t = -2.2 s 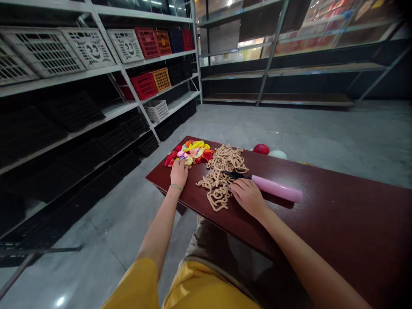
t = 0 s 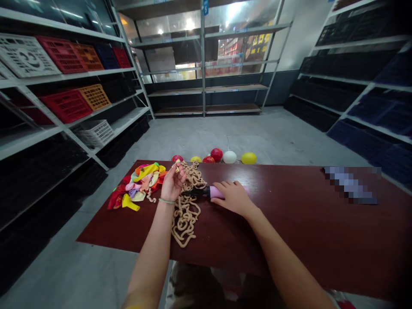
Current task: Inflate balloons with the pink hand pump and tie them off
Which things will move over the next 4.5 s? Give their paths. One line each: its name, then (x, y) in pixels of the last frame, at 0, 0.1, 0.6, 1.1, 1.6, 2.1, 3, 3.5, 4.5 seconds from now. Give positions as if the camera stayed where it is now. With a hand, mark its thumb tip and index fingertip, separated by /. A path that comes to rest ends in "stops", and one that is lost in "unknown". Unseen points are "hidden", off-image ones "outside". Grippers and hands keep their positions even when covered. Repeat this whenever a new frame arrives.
pale yellow balloon: (178, 166) (172, 167) (172, 169) (177, 169) (182, 170) (171, 177) (155, 170) (154, 166) (150, 170)
pink hand pump: (219, 193) (218, 193) (218, 186) (218, 189) (218, 188) (207, 193) (207, 191) (208, 194) (209, 190)
left hand: (176, 166)/(179, 165) (171, 166)/(174, 163) (174, 167)/(177, 164) (180, 167)/(182, 164) (187, 169)/(188, 166) (177, 172)/(183, 175) (175, 171)/(177, 177) (177, 173)/(177, 176) (171, 171)/(172, 175)
right hand: (213, 200)/(213, 187) (217, 200)/(214, 187) (217, 192)/(217, 175) (217, 196)/(217, 179) (217, 195)/(218, 179) (213, 200)/(209, 183) (219, 198)/(216, 186) (218, 201)/(215, 188) (222, 197)/(217, 183)

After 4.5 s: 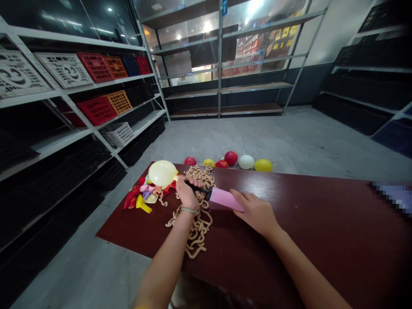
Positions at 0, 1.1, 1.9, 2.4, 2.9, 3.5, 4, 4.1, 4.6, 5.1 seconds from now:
pale yellow balloon: (162, 173) (164, 171) (166, 165) (149, 184) (145, 180) (154, 178) (158, 165) (159, 163) (136, 180) (137, 176)
left hand: (183, 175)/(184, 179) (182, 175)/(186, 182) (189, 176)/(193, 182) (177, 176)/(180, 181) (168, 176)/(170, 179) (177, 175)/(180, 179) (185, 177)/(189, 182) (185, 177)/(189, 182) (171, 177)/(174, 180) (169, 176)/(170, 180)
right hand: (237, 207)/(231, 191) (230, 210)/(227, 195) (230, 210)/(228, 195) (232, 210)/(230, 195) (233, 209)/(230, 193) (231, 211)/(229, 196) (231, 211)/(230, 196) (229, 212)/(228, 197) (238, 206)/(234, 190) (238, 204)/(234, 189)

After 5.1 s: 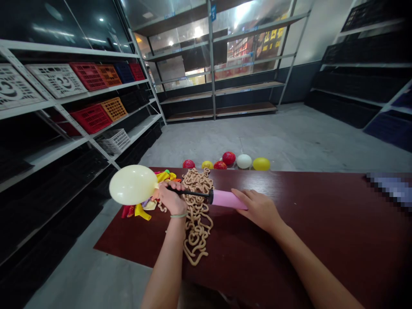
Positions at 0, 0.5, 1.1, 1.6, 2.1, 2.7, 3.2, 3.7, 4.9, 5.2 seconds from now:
pale yellow balloon: (133, 185) (160, 168) (150, 178) (136, 185) (158, 172) (134, 186) (158, 169) hidden (153, 179) (151, 187)
left hand: (166, 182)/(167, 185) (184, 182)/(186, 186) (182, 181)/(182, 184) (171, 181)/(171, 184) (181, 180)/(184, 185) (165, 182)/(166, 186) (182, 181)/(185, 185) unknown
right hand: (237, 205)/(232, 191) (230, 211)/(226, 195) (231, 210)/(227, 194) (243, 200)/(237, 186) (229, 210)/(226, 193) (230, 208)/(227, 191) (231, 209)/(226, 193) (235, 208)/(229, 192) (229, 211)/(225, 196) (230, 212)/(226, 197)

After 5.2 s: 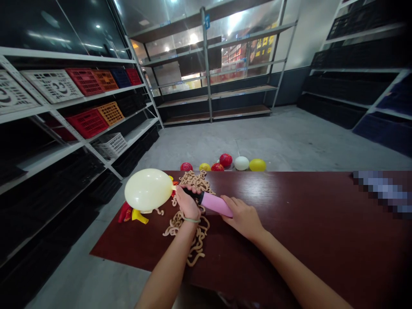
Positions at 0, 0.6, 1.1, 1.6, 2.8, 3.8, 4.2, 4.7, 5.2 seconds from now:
pale yellow balloon: (149, 190) (149, 177) (131, 199) (142, 181) (152, 171) (136, 186) (150, 171) (135, 192) (131, 195)
left hand: (181, 184)/(185, 187) (181, 183)/(183, 188) (165, 183)/(169, 186) (173, 181)/(177, 185) (178, 182)/(182, 186) (169, 184)/(168, 187) (181, 183)/(181, 187) (171, 186)/(171, 189) (165, 183)/(167, 187)
right hand: (226, 212)/(222, 197) (228, 213)/(223, 198) (234, 209)/(227, 194) (230, 211)/(224, 195) (225, 213)/(220, 198) (235, 207)/(229, 193) (224, 214)/(220, 197) (229, 210)/(223, 195) (234, 208)/(227, 193)

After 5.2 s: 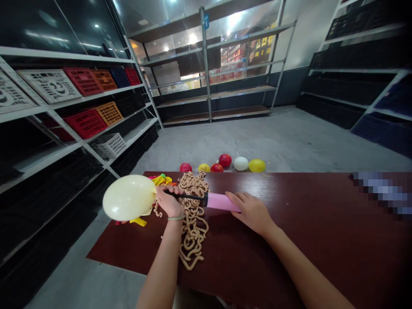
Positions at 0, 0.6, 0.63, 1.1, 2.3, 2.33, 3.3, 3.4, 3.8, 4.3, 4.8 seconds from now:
pale yellow balloon: (129, 197) (142, 183) (139, 189) (150, 178) (199, 156) (203, 158) (244, 178) (244, 178) (252, 180) (248, 177) (218, 171)
pink hand pump: (218, 202) (214, 205) (214, 205) (216, 207) (221, 210) (222, 210) (229, 212) stops
left hand: (164, 185)/(166, 189) (173, 185)/(177, 189) (172, 185)/(176, 189) (182, 188)/(184, 191) (200, 183)/(204, 192) (202, 184)/(205, 192) (225, 201)/(221, 201) (226, 201)/(221, 203) (221, 193)/(223, 203) (221, 196)/(222, 197) (199, 185)/(200, 186)
right hand: (234, 210)/(227, 195) (227, 215)/(222, 198) (228, 215)/(222, 198) (225, 217)/(221, 200) (229, 215)/(224, 200) (229, 214)/(225, 200) (230, 198)/(224, 191) (231, 197)/(226, 192) (237, 195)/(231, 193) (234, 194)/(229, 194) (211, 192)/(207, 190)

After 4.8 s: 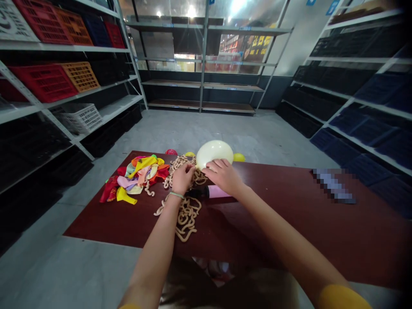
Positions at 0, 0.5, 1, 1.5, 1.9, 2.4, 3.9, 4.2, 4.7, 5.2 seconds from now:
pale yellow balloon: (214, 155) (204, 150) (209, 156) (213, 158) (215, 159) (207, 153) (217, 161) stops
tan curly balloon tie: hidden hidden (204, 164) (207, 141) (205, 161) (204, 168) (217, 175) (217, 174) (221, 179) hidden
left hand: (194, 168)/(194, 169) (189, 164)/(190, 165) (190, 164)/(191, 165) (201, 169)/(201, 170) (197, 167)/(197, 166) (198, 166)/(198, 167) (213, 181)/(217, 181) (217, 179)/(215, 185) (213, 175)/(211, 184) (217, 186)/(215, 186)
right hand: (207, 174)/(203, 173) (199, 179)/(199, 179) (207, 167)/(206, 168) (213, 139)/(211, 142) (210, 159)/(207, 162) (211, 170)/(209, 172) (223, 173)/(217, 170) (221, 173)/(219, 172) (226, 171)/(229, 171) (219, 178)/(219, 176)

